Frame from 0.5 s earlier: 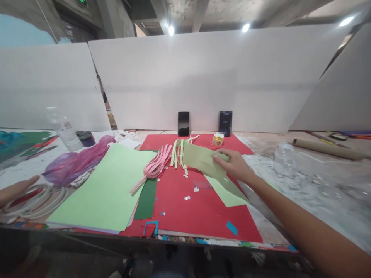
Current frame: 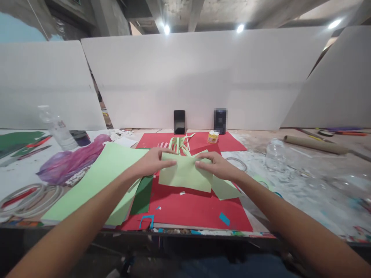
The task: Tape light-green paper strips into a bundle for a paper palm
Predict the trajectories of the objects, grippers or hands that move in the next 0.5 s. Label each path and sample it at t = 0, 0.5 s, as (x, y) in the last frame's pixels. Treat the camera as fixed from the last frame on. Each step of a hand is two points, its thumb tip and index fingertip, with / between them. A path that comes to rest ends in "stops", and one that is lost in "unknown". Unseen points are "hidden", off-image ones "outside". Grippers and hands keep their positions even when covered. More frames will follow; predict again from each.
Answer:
small light-green paper sheet: (185, 173) (179, 164)
left hand: (173, 163)/(174, 157) (168, 156)/(168, 159)
right hand: (197, 161)/(194, 164) (206, 180)/(208, 178)

